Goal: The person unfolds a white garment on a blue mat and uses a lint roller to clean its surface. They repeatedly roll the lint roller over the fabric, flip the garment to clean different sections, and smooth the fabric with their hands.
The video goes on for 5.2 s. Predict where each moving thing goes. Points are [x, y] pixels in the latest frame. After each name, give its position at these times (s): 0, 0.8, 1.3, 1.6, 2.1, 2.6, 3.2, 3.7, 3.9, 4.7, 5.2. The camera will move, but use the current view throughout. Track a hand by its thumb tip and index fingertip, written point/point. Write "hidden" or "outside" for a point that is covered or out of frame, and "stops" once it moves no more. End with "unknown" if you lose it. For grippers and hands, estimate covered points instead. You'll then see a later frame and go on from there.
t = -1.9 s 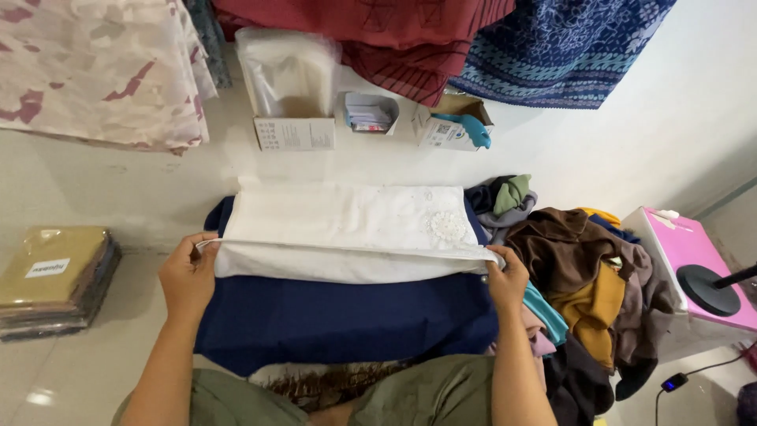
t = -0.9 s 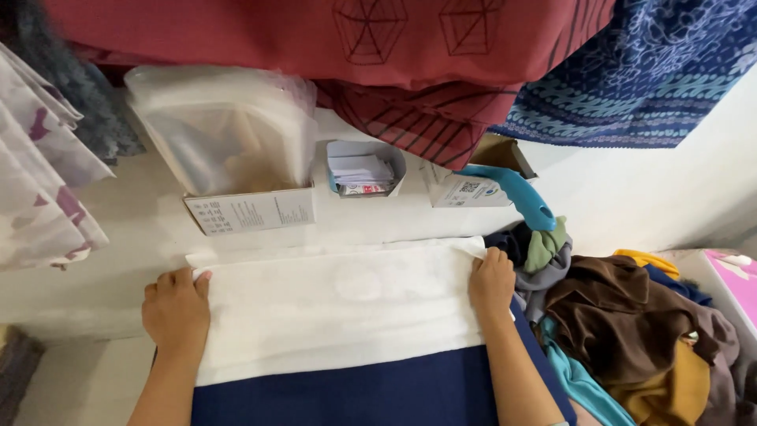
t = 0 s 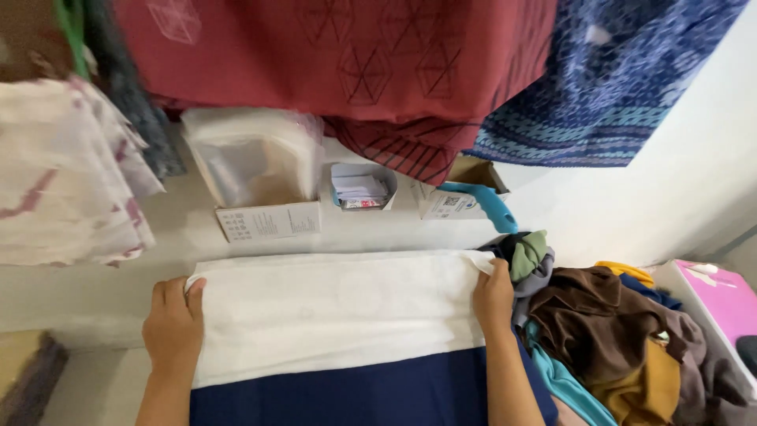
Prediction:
white garment: [338, 312] outside outside outside [338, 330] [344, 329] [359, 405] stops
blue lint roller: [484, 199] [484, 199] [484, 199] [484, 199] [484, 199] [484, 199] [484, 199] [484, 199] [484, 199] [310, 414] [240, 389]
left hand: [201, 286]/[185, 283] outside outside [73, 383]/[66, 374] [199, 271]/[189, 274] [213, 287]/[203, 291] [209, 306]/[195, 287] [242, 335]/[222, 303] [203, 348]/[187, 317] [208, 401]/[207, 373] [199, 401]/[198, 371]
right hand: [485, 275]/[491, 263] outside outside [583, 322]/[586, 314] [474, 257]/[478, 246] [464, 261]/[467, 263] [453, 287]/[452, 270] [478, 281]/[480, 274] [540, 234]/[512, 239] outside/[354, 395] [274, 419]/[266, 386]

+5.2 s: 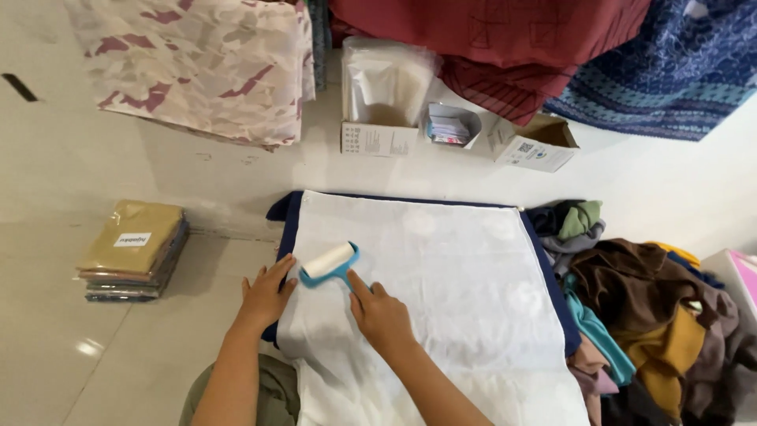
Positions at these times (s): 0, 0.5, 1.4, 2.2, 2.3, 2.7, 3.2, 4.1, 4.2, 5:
white garment: [423, 314] [423, 314] [423, 314] [423, 314] [423, 314] [423, 314] [423, 314] [421, 318] [425, 323] [432, 341]
blue lint roller: [335, 269] [418, 311] [484, 278] [541, 287] [554, 302] [591, 282] [576, 128] [567, 146] stops
left hand: [294, 280]/[293, 260] [307, 278]/[307, 252] [327, 283]/[319, 257] [330, 285]/[319, 261] [330, 285]/[319, 261] [326, 286]/[318, 262] [290, 295]/[287, 283] [291, 308]/[266, 343] [294, 312]/[264, 351] [287, 353]/[278, 352]
right hand: [356, 296]/[352, 273] [433, 356]/[438, 327] [500, 314]/[507, 290] [555, 323]/[567, 301] [568, 342]/[582, 319] [619, 327]/[628, 304] [589, 151]/[594, 136] [572, 335]/[567, 345] [566, 339]/[564, 351] [562, 356]/[556, 352]

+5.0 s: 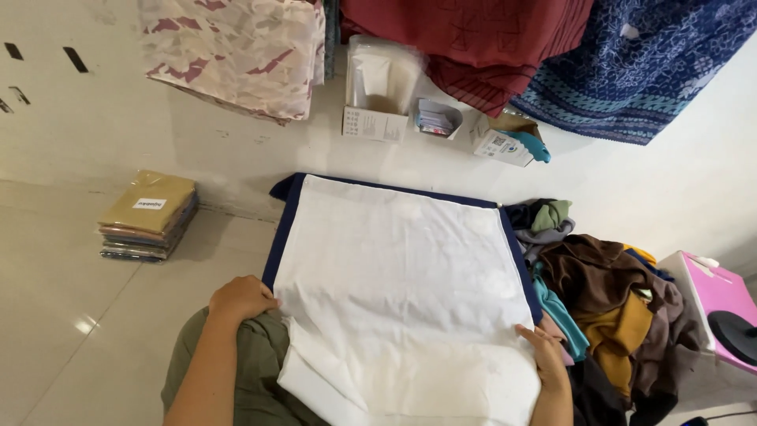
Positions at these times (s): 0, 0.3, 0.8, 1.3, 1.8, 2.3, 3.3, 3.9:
white garment: [405, 302] [407, 302] [406, 291] [401, 237] [387, 237] [387, 240] [403, 272] [397, 273]
left hand: [277, 305]/[269, 305] [276, 301]/[272, 309] [260, 255]/[268, 258] [280, 118]/[275, 122] [293, 165]/[288, 170] [295, 169]/[284, 168] [288, 270]/[275, 281] [268, 270]/[265, 259]
right hand: [523, 329]/[519, 327] [528, 336]/[523, 332] [559, 316]/[550, 316] [559, 179]/[557, 184] [500, 204]/[501, 213] [499, 212]/[505, 216] [521, 295]/[531, 296] [528, 306]/[534, 292]

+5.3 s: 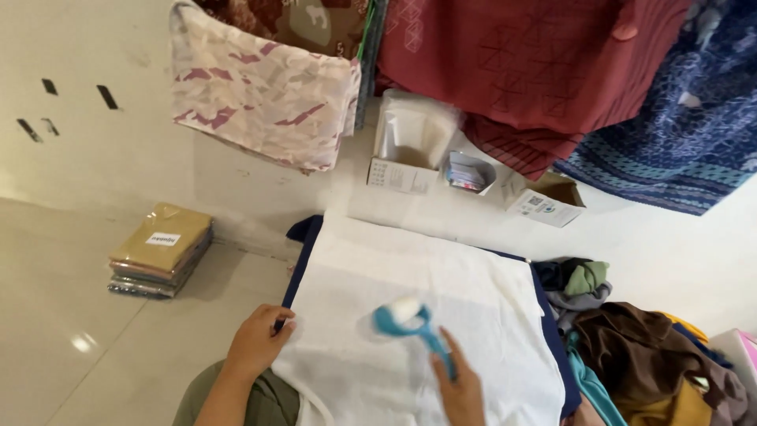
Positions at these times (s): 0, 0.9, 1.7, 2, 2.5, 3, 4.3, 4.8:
blue lint roller: [410, 324] [380, 381] [426, 385] [453, 319] [496, 394] [514, 331] [579, 343] [586, 217]
left hand: [290, 328]/[291, 321] [295, 331]/[297, 321] [343, 302]/[336, 274] [344, 305]/[337, 279] [343, 303]/[334, 276] [343, 304]/[334, 279] [335, 302]/[327, 280] unknown
right hand: [436, 364]/[442, 333] [397, 418]/[395, 387] outside/[443, 395] [457, 355]/[465, 332] outside/[509, 406] [522, 366]/[528, 342] [599, 387]/[603, 362] [601, 226]/[612, 212]

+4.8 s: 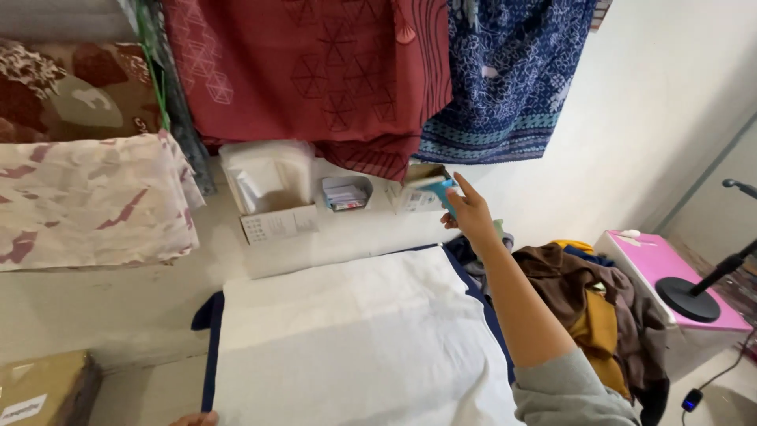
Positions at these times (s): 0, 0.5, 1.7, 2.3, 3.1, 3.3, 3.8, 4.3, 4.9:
white garment: [352, 349] [352, 349] [355, 355] [334, 325] [336, 339] [336, 339] [341, 350] [336, 354] [330, 345]
blue lint roller: [438, 187] [415, 186] stops
right hand: [449, 191]/[454, 175] [491, 343]/[491, 347] [512, 265]/[508, 270] [439, 245]/[442, 240] [441, 256]/[453, 253] [471, 308]/[479, 300] [475, 338]/[483, 342] [483, 329]/[490, 330] [456, 330]/[472, 311]

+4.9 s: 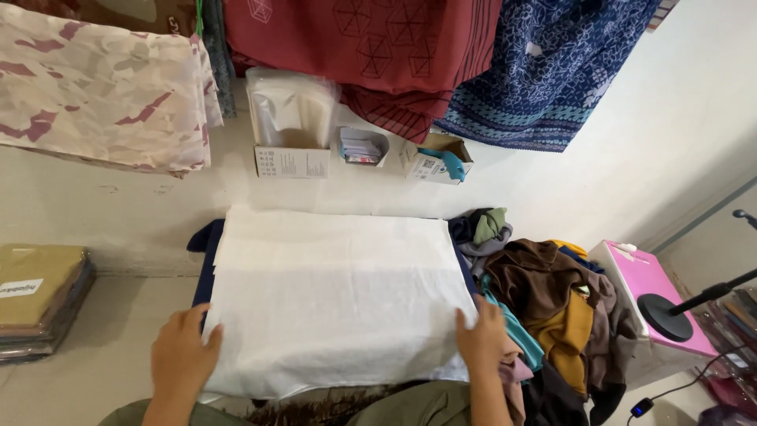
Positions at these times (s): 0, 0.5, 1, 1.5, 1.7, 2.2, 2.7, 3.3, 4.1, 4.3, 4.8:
blue lint roller: [448, 160] [448, 160] [449, 162] [399, 227] [301, 303] [275, 260] [363, 305] [398, 353] [439, 341] [433, 287] [472, 346]
left hand: [217, 331]/[206, 310] [264, 320]/[252, 292] [223, 309]/[224, 303] [214, 300]/[213, 289] [248, 314]/[229, 288] [253, 318]/[235, 295] [251, 321]/[232, 295] [249, 323]/[232, 298] stops
right hand: [459, 312]/[478, 296] [433, 307]/[443, 285] [454, 161]/[466, 150] [411, 277]/[421, 259] [318, 338]/[314, 310] [286, 289]/[284, 263] [370, 345]/[374, 315] [419, 400]/[417, 364] [452, 384]/[457, 350] [443, 319]/[448, 294] [485, 393]/[489, 359]

